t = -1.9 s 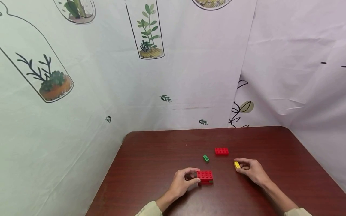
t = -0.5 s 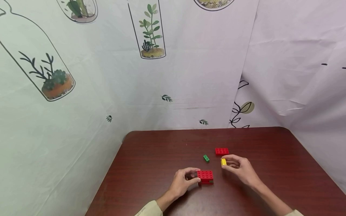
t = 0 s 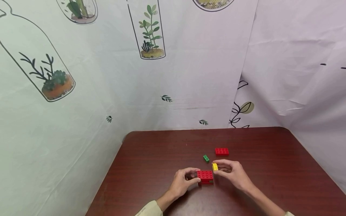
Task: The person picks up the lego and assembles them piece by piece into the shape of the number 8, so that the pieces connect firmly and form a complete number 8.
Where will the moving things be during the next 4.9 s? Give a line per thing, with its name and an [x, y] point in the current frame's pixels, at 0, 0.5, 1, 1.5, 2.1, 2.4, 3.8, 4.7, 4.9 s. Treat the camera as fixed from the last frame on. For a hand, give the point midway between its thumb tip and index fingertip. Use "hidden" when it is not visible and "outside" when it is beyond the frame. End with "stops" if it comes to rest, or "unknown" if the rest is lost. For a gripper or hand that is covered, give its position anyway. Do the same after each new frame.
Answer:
small yellow lego brick: [215, 167] [211, 171] stops
left hand: [199, 178] [199, 178] [199, 177] [199, 177] [199, 177] [199, 178] [198, 154] [204, 157] [205, 158]
right hand: [213, 170] [208, 175] [207, 176] stops

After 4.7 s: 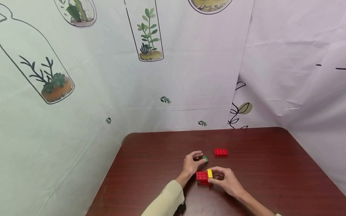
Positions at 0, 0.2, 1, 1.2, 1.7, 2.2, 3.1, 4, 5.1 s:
small green lego brick: [205, 159] [205, 158] [205, 159] [205, 159] [204, 160] [201, 158] [198, 167] [198, 173] [199, 173]
left hand: [203, 158] [203, 159] [205, 161] [205, 161] [204, 162] [200, 160] [196, 168] [197, 175] [198, 176]

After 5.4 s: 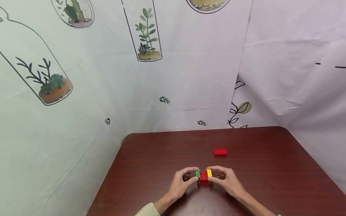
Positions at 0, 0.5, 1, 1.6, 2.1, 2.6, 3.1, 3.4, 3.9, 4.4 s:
red 2x4 lego brick: [221, 152] [221, 152] [221, 152] [221, 152] [221, 152] [220, 153] [219, 155] [217, 158] [213, 160] [207, 166]
right hand: [206, 176] [213, 167] [227, 152] [225, 152] [224, 153] [223, 154] [221, 158] [219, 159] [215, 161] [210, 167]

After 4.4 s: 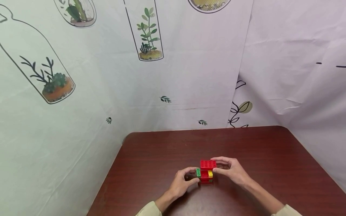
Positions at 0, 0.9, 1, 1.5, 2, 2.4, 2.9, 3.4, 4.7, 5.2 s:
left hand: [198, 177] [198, 177] [198, 176] [198, 176] [198, 176] [198, 176] [198, 176] [197, 170] stops
right hand: [211, 166] [206, 172] stops

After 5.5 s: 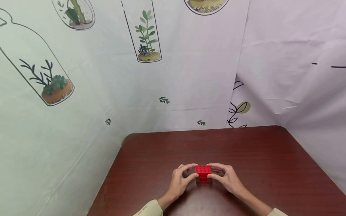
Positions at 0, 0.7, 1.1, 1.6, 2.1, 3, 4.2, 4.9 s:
small yellow lego brick: hidden hidden hidden [208, 177] [208, 177] [209, 166] [207, 158] [207, 159]
small green lego brick: hidden hidden hidden [197, 177] [197, 177] [198, 166] [197, 159] [197, 160]
red 2x4 lego brick: [203, 170] [203, 170] [203, 170] [203, 170] [203, 170] [203, 161] [202, 155] [202, 155]
red and green lego base assembly: [203, 179] [203, 179] [203, 180] [204, 180] [203, 180] [204, 175] [204, 169] [204, 169]
left hand: [196, 172] [197, 173] [198, 175] [196, 176] [195, 177] [196, 170] [196, 165] [196, 164]
right hand: [206, 172] [206, 173] [205, 174] [206, 177] [206, 177] [208, 171] [207, 165] [207, 165]

